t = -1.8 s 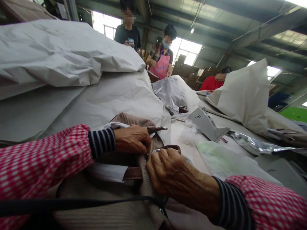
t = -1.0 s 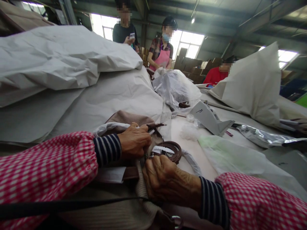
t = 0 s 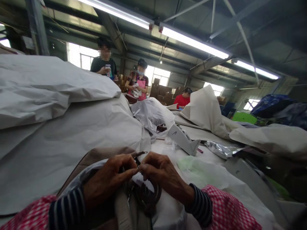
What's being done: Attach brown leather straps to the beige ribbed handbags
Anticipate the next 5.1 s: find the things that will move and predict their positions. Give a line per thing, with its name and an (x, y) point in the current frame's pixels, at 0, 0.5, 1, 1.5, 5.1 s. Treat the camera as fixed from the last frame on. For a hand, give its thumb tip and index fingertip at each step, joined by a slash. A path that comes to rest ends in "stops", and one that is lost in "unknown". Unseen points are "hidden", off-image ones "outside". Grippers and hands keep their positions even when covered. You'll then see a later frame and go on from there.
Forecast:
beige ribbed handbag: (120, 195) (117, 203) (117, 207) (119, 211) hidden
large white paper sheet: (86, 137) (86, 137) (86, 137) (86, 137) (101, 126)
left hand: (141, 167)/(134, 175) (137, 164)/(134, 170) (134, 171)/(133, 176) (131, 176)/(131, 182) (93, 105)/(92, 106)
right hand: (140, 167)/(143, 172) (142, 158)/(142, 164) (137, 165)/(139, 175) (132, 175)/(137, 183) (155, 136)/(153, 137)

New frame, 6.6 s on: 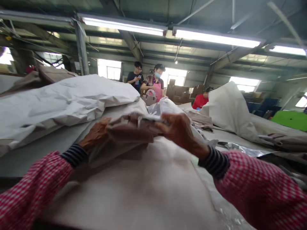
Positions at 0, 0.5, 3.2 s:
beige ribbed handbag: (127, 137) (138, 165) (140, 193)
right hand: (155, 125)/(162, 128) (149, 211)/(154, 204) (164, 167)/(162, 166)

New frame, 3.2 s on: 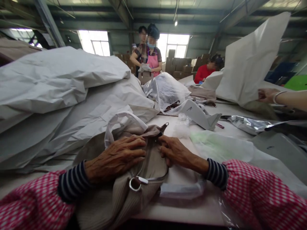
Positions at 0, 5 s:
right hand: (160, 147)/(157, 146) (218, 146)/(213, 145)

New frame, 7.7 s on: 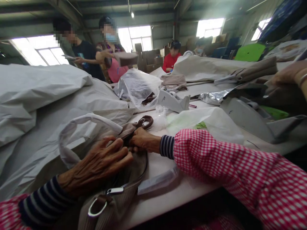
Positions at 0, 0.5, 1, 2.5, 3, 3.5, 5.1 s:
beige ribbed handbag: (110, 176) (108, 177) (114, 179) (116, 170) (117, 169) hidden (115, 174)
left hand: (125, 159)/(133, 160) (125, 157)/(132, 157) (125, 157)/(127, 160) (121, 132)/(124, 137) (116, 135)/(117, 140) unknown

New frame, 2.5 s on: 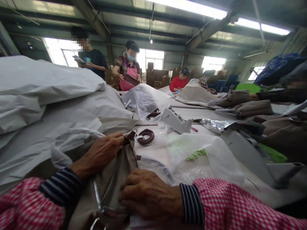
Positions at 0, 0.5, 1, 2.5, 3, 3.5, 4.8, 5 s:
beige ribbed handbag: (108, 185) (108, 185) hidden (105, 190) (108, 190) (110, 189) (107, 180) (108, 179)
left hand: (122, 143)/(123, 149) (117, 145)/(116, 150) unknown
right hand: (121, 207)/(125, 205) (141, 143)/(140, 140) (160, 144)/(157, 141) (156, 190)/(153, 186) (159, 143)/(162, 148) (157, 138)/(162, 145) (142, 128)/(139, 128) (144, 130)/(142, 129)

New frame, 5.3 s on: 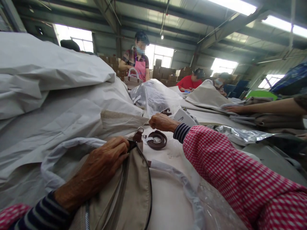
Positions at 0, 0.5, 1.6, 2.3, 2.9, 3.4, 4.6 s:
beige ribbed handbag: (118, 188) (118, 189) (119, 187) (115, 191) (110, 206) (114, 212) (119, 211)
right hand: (154, 127)/(153, 129) (152, 130)/(151, 132) (150, 131)/(149, 133) (147, 133)/(142, 135) (141, 148)/(147, 153) (136, 153)/(138, 154) (136, 155)/(139, 158)

